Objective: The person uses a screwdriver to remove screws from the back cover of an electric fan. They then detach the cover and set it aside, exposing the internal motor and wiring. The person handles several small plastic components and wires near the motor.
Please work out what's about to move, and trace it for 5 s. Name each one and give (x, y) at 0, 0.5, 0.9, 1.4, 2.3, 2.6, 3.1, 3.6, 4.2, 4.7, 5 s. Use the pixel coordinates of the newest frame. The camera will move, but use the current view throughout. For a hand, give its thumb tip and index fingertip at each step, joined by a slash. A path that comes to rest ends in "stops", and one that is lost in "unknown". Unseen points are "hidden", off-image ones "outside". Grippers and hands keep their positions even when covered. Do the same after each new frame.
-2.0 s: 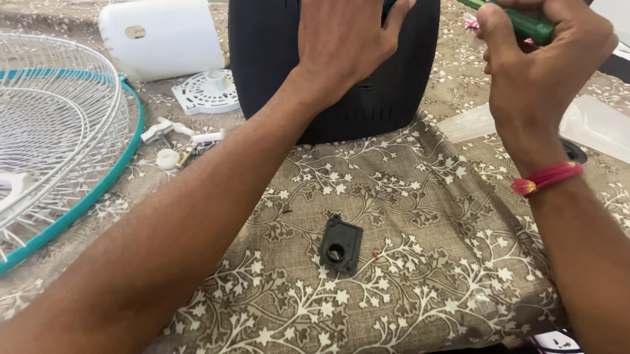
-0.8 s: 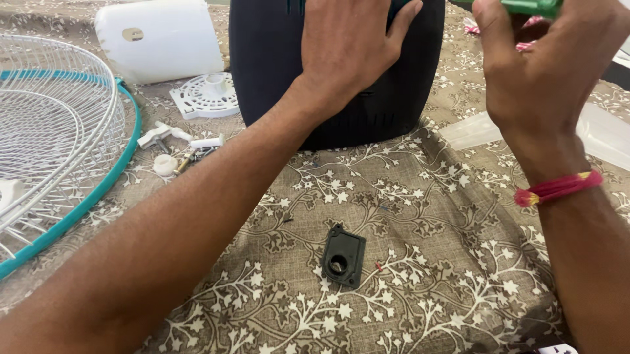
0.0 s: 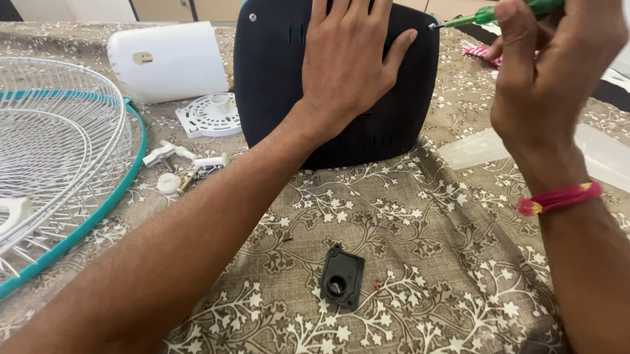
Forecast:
green screwdriver: (492, 14) (490, 16) (499, 16) (502, 13) (495, 13) (500, 11) (484, 13) (478, 21) (499, 9) (490, 14) (492, 15)
small silver screw: (432, 27) (434, 26) (436, 18) (439, 5) (438, 9) (438, 11) (437, 10) (432, 14) (434, 11) stops
right hand: (512, 23)/(516, 7) (525, 17)/outside (520, 17)/outside (519, 13)/outside (488, 16)/outside (526, 6)/outside (509, 12)/outside (491, 23)/(512, 16) (529, 8)/outside outside outside

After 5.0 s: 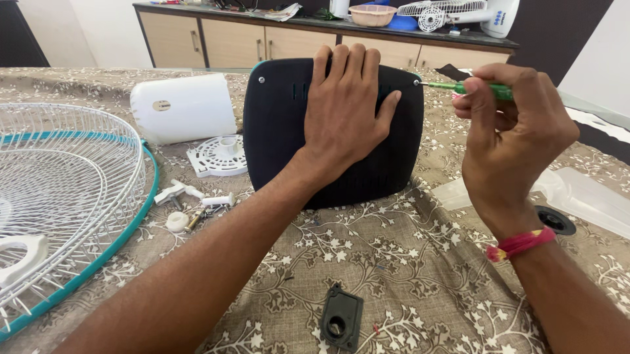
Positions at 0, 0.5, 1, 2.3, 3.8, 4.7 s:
green screwdriver: (463, 88) (471, 89) (475, 87) (447, 108) (456, 127) (439, 121)
small silver screw: (415, 83) (419, 86) (420, 85) (423, 85) (428, 105) (424, 107)
left hand: (397, 94)/(368, 63) (403, 137)/(400, 68) (408, 135)/(413, 78) (418, 117)/(404, 61) (454, 127)/(418, 70) (436, 128)/(400, 101)
right hand: (472, 77)/(481, 68) (484, 78)/(499, 46) (496, 84)/(515, 42) (451, 103)/(458, 104) (464, 113)/(431, 139) (448, 130)/(453, 139)

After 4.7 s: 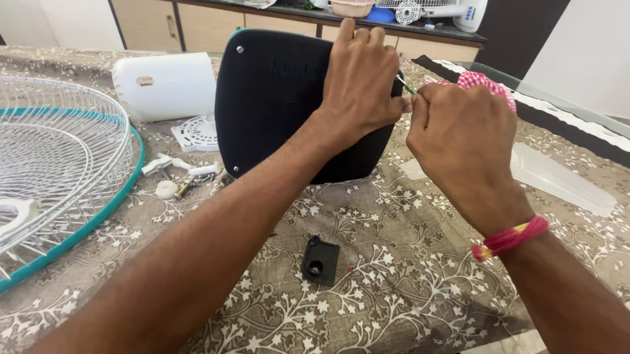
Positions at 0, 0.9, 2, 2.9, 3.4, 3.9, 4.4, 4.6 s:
green screwdriver: (411, 90) (401, 76) (433, 126) (392, 181) (391, 174) (389, 175) (390, 182) (395, 190)
small silver screw: (398, 77) (397, 73) (398, 79) (382, 64) stops
left hand: (408, 100)/(377, 74) (395, 88)/(377, 77) (395, 91)/(378, 73) (300, 83)/(299, 72) (167, 169)/(182, 167) (185, 178)/(198, 176) (187, 177)/(180, 180) (181, 165)/(183, 166)
right hand: (418, 98)/(422, 108) (424, 78)/(431, 76) (420, 102)/(419, 89) (373, 186)/(383, 191) (375, 174)/(370, 169) (377, 179)/(372, 172) (372, 185)/(368, 178) (366, 188)/(365, 183)

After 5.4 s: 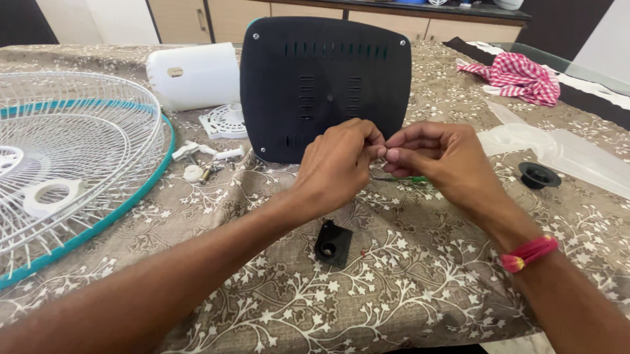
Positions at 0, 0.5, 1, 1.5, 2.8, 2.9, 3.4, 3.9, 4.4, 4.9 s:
green screwdriver: (409, 179) (409, 179) (409, 179) (409, 179) (409, 179) (409, 179) (409, 179) (409, 179) (436, 161) (428, 163)
left hand: (378, 147)/(374, 150) (368, 163)/(370, 163) (366, 166)/(366, 160) (364, 169)/(366, 161) (367, 169)/(367, 162) (367, 169)/(367, 162) (367, 170)/(367, 161) (367, 164)/(375, 147) (383, 148)/(389, 83) (307, 120)/(275, 89)
right hand: (393, 154)/(387, 147) (402, 152)/(400, 149) (393, 154)/(393, 151) (396, 146)/(394, 147) (388, 145)/(400, 148) (388, 143)/(401, 149) (389, 143)/(402, 150) (404, 153)/(415, 161) (431, 165)/(438, 173) (420, 164)/(424, 169)

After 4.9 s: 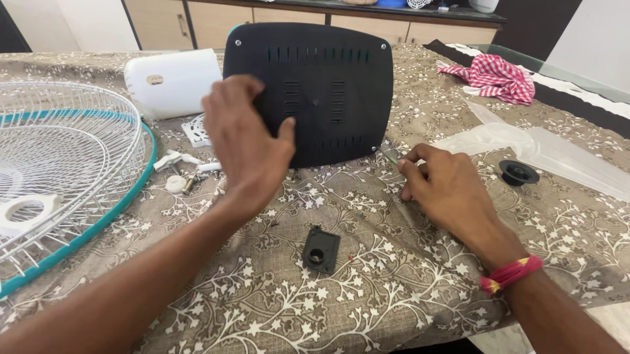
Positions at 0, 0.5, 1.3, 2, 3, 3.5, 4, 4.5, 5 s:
black fan base with vented cover: (311, 96) (304, 98) (308, 67) (302, 65) (342, 61) (357, 66) (350, 62) (358, 68) (352, 63)
green screwdriver: (400, 165) (408, 145) (396, 140) (383, 163) (387, 184) (394, 186) (375, 176) (375, 178) (381, 187)
small silver screw: (383, 46) (383, 46) (394, 30) (385, 17) (425, 73) (434, 84) (430, 76) (431, 88) (431, 80)
small silver screw: (374, 148) (374, 148) (366, 141) (369, 135) (366, 155) stops
left hand: (288, 123)/(254, 92) (256, 144)/(245, 152) (334, 129)/(332, 124) (355, 134)/(339, 125) (360, 139)/(347, 127) (366, 144)/(343, 135) stops
right hand: (401, 163)/(406, 168) (419, 131)/(400, 142) (410, 126)/(387, 134) (410, 156)/(403, 152) (395, 170)/(396, 166) (398, 178)/(406, 168) (394, 165)/(401, 171) (398, 169)/(395, 178) (393, 178)/(401, 169)

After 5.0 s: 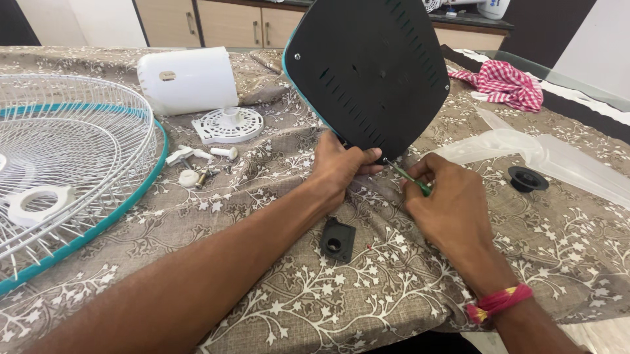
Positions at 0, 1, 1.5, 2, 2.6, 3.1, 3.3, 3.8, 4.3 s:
black fan base with vented cover: (369, 69) (368, 71) (365, 74) (359, 73) (359, 70) (356, 69) (357, 70) (340, 64) (348, 67)
green screwdriver: (415, 181) (413, 175) (419, 176) (420, 174) (403, 170) (415, 171) (397, 163) (411, 173) (410, 165)
small silver screw: (447, 88) (447, 86) (442, 88) (440, 81) (443, 71) (438, 74) (439, 76) (425, 54) (431, 65)
small silver screw: (385, 159) (385, 160) (383, 162) (382, 159) (387, 154) (382, 154) (380, 155) (379, 146) (379, 150)
left hand: (376, 149)/(353, 135) (378, 150)/(362, 138) (377, 146)/(366, 137) (376, 145)/(361, 133) (378, 143)/(364, 135) (375, 141)/(364, 133) (375, 141)/(364, 134) (370, 136)/(358, 127) (372, 138)/(361, 127)
right hand: (406, 181)/(413, 173) (402, 172)/(412, 174) (411, 177)/(412, 167) (409, 174)/(411, 166) (405, 162)/(408, 182) (402, 166)/(410, 170) (404, 165)/(410, 176) (403, 159)/(396, 163) (402, 164)/(401, 159)

